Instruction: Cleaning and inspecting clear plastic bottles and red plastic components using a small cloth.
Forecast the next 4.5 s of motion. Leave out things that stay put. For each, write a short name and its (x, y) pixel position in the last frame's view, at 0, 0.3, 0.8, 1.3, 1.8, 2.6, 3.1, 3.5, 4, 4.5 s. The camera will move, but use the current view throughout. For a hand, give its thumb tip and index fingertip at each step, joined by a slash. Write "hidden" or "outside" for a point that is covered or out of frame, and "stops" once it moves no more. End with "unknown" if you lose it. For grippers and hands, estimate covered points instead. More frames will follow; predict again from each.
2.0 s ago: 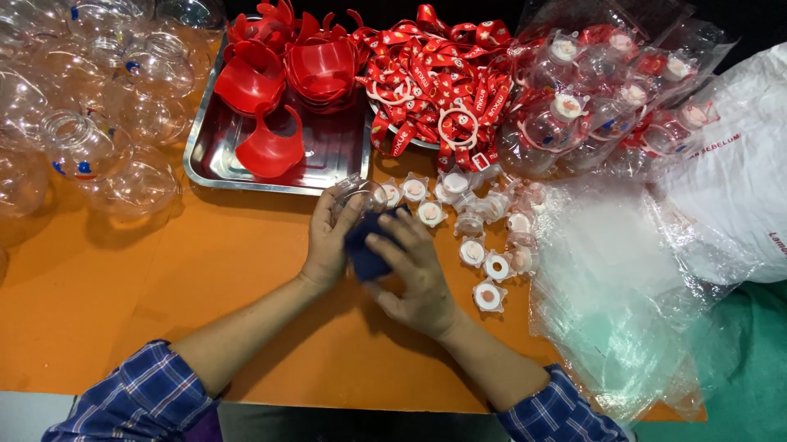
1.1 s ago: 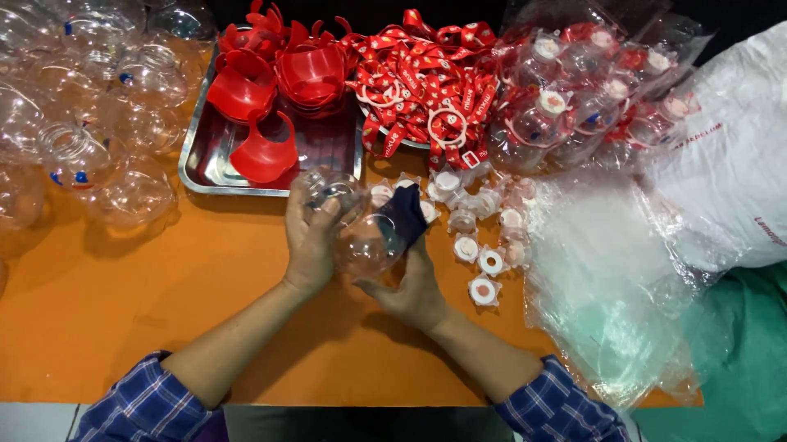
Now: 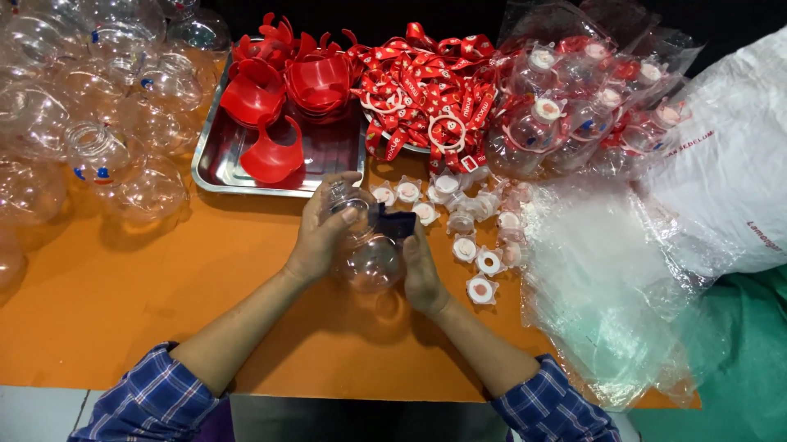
small navy blue cloth: (395, 223) (384, 241) (393, 227) (376, 242) (391, 270) (366, 271) (366, 277) (394, 258) (401, 260) (370, 278)
left hand: (356, 210)/(358, 174) (345, 195)/(351, 178) (352, 202)/(355, 172) (350, 209)/(356, 190) (351, 214)/(354, 198) (366, 237)/(360, 203) (349, 232)/(356, 201) (351, 233)/(361, 204) (358, 223)/(368, 200) (341, 216)/(353, 200)
right hand: (410, 245)/(382, 222) (349, 303)/(381, 234) (355, 297)/(392, 218) (349, 303)/(375, 232) (354, 315)/(394, 260) (341, 319)/(356, 266) (339, 325)/(353, 271) (390, 289)/(394, 246) (392, 291)/(400, 250) (331, 330)/(352, 275)

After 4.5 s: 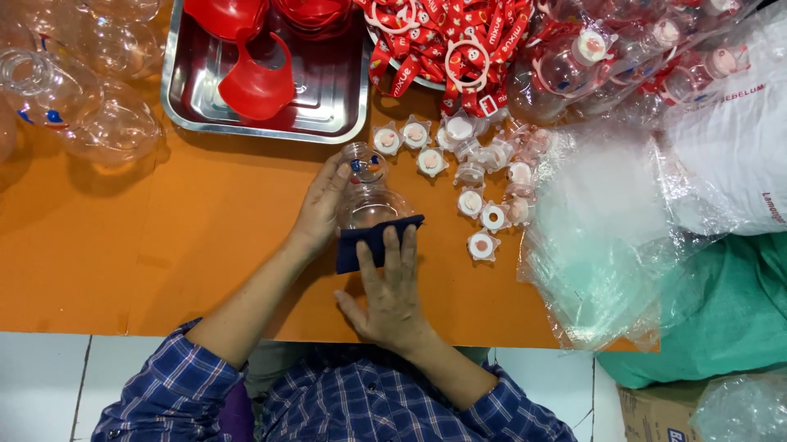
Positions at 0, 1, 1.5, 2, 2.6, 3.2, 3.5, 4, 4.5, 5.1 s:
clear snowman-shaped plastic bottle: (369, 199) (370, 204) (384, 222) (366, 191) (352, 181) (351, 190) (363, 208) (369, 205) (373, 216) (374, 214)
small navy blue cloth: (375, 243) (410, 230) (420, 216) (395, 235) (377, 229) (376, 217) (393, 197) (384, 227) (405, 211) (412, 243)
left hand: (344, 168)/(357, 147) (348, 169)/(358, 148) (386, 227)/(368, 165) (333, 175)/(340, 148) (312, 160)/(336, 152) (334, 174)/(349, 156) (358, 197)/(348, 156) (366, 202)/(359, 161) stops
right hand: (334, 291)/(358, 243) (384, 258)/(417, 207) (417, 231)/(410, 200) (347, 277)/(380, 225) (332, 282)/(379, 223) (340, 264)/(362, 209) (389, 221)/(385, 189) (350, 251)/(367, 223) (366, 256)/(404, 200) (371, 282)/(420, 229)

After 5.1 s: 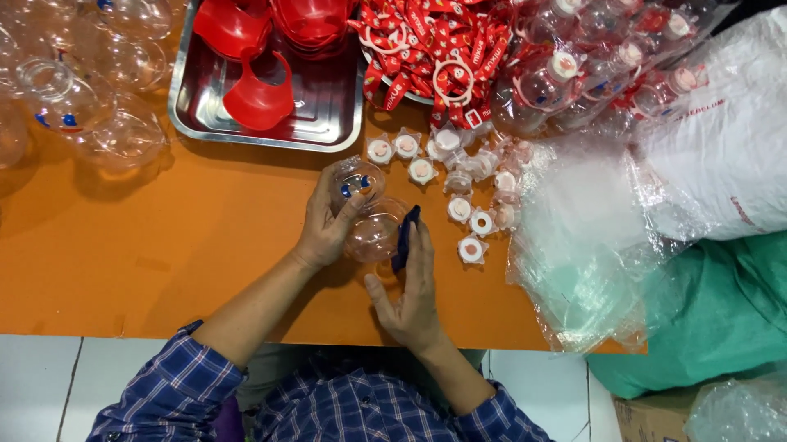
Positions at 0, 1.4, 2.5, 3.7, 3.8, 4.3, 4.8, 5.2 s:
clear snowman-shaped plastic bottle: (369, 212) (374, 219) (374, 225) (364, 227) (367, 232) (368, 226) (368, 232) (365, 225)
small navy blue cloth: (405, 238) (413, 243) (407, 219) (388, 247) (393, 240) (382, 254) (390, 233) (380, 249)
left hand: (360, 196)/(356, 163) (368, 204)/(364, 167) (359, 204)/(360, 174) (370, 215)/(374, 185) stops
right hand: (367, 276)/(412, 224) (401, 273)/(416, 229) (375, 267)/(397, 210) (359, 278)/(367, 256) (382, 265)/(388, 238) (333, 297)/(345, 267) (376, 259)/(388, 226) (364, 281)/(367, 250)

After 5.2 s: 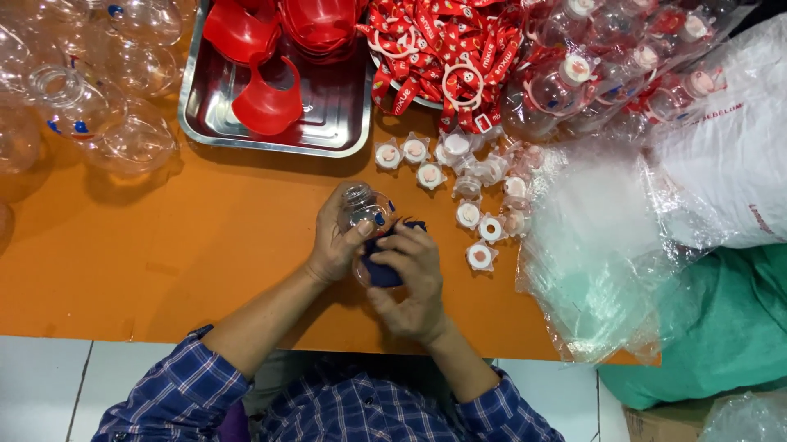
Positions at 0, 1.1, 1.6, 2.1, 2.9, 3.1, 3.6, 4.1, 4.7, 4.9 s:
clear snowman-shaped plastic bottle: (371, 233) (376, 242) (381, 245) (381, 236) (378, 235) (378, 240) (382, 245) (383, 242) (384, 235) (385, 229)
small navy blue cloth: (386, 258) (399, 254) (408, 239) (393, 263) (388, 274) (401, 265) (416, 248) (417, 250) (417, 241) (419, 237)
left hand: (372, 222)/(376, 192) (372, 225)/(382, 195) (373, 225)/(384, 198) (378, 220)/(387, 198) (379, 219)/(388, 201) (380, 222)/(387, 199) (378, 220)/(386, 198) (379, 218)/(383, 198) (362, 207)/(377, 181) (367, 205)/(377, 182)
right hand: (369, 291)/(373, 258) (401, 275)/(391, 250) (418, 240)/(400, 229) (344, 293)/(360, 270) (362, 280)/(365, 259) (381, 277)/(393, 249) (405, 261)/(403, 232) (375, 280)/(415, 227) (379, 275)/(414, 226) (384, 272)/(416, 218)

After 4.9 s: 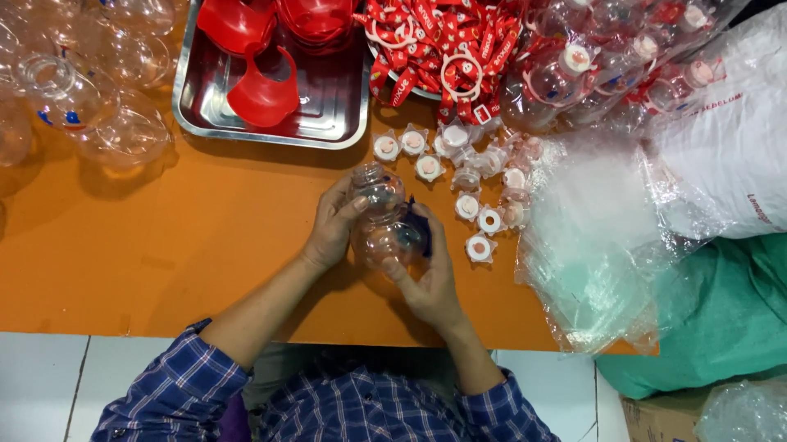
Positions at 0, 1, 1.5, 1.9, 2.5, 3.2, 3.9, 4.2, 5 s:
clear snowman-shaped plastic bottle: (384, 221) (376, 210) (374, 219) (371, 213) (364, 210) (367, 224) (375, 239) (355, 207) (341, 205)
small navy blue cloth: (418, 228) (392, 236) (406, 237) (389, 249) (389, 231) (397, 248) (404, 231) (383, 251) (383, 219)
left hand: (366, 196)/(375, 173) (361, 192)/(375, 175) (377, 204)/(372, 172) (381, 208)/(373, 181) (376, 198)/(361, 180) (349, 198)/(364, 176) (351, 205)/(362, 187) (326, 179)/(344, 172) (299, 171)/(337, 164)
right hand: (383, 264)/(415, 210) (359, 270)/(379, 220) (408, 252)/(406, 227) (375, 259)/(381, 236) (360, 266)/(374, 226) (402, 277)/(397, 223) (410, 255)/(404, 212) (365, 285)/(357, 257) (380, 246)/(389, 206)

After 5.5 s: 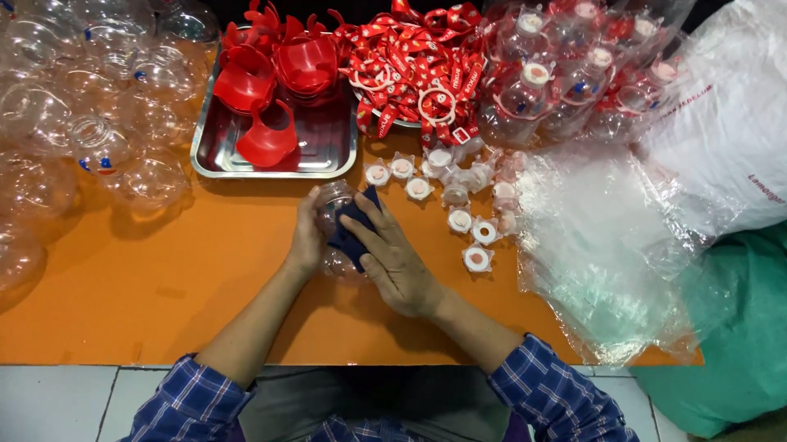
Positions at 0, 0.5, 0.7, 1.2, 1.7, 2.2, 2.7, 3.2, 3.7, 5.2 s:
clear snowman-shaped plastic bottle: (341, 231) (382, 248) (399, 241) (386, 233) (408, 241) (400, 242) (407, 238) (398, 218) (365, 209) (347, 193)
small navy blue cloth: (357, 228) (396, 213) (419, 203) (405, 201) (437, 206) (436, 205) (429, 211) (420, 184) (373, 174) (357, 199)
left hand: (315, 185)/(347, 180) (358, 223)/(385, 210) (402, 232)/(395, 189) (413, 247)/(380, 179) (422, 266)/(413, 204) (378, 231)/(378, 194) (441, 279)/(403, 211) (391, 205)/(394, 177) (337, 173)/(360, 160) (317, 160)/(345, 153)
right hand: (362, 257)/(342, 219) (368, 244)/(387, 179) (390, 228)/(407, 169) (382, 241)/(380, 186) (439, 190)/(430, 196) (431, 193)/(416, 202) (437, 194)/(420, 199) (435, 178)/(424, 164) (372, 182)/(379, 177) (349, 230)/(348, 212)

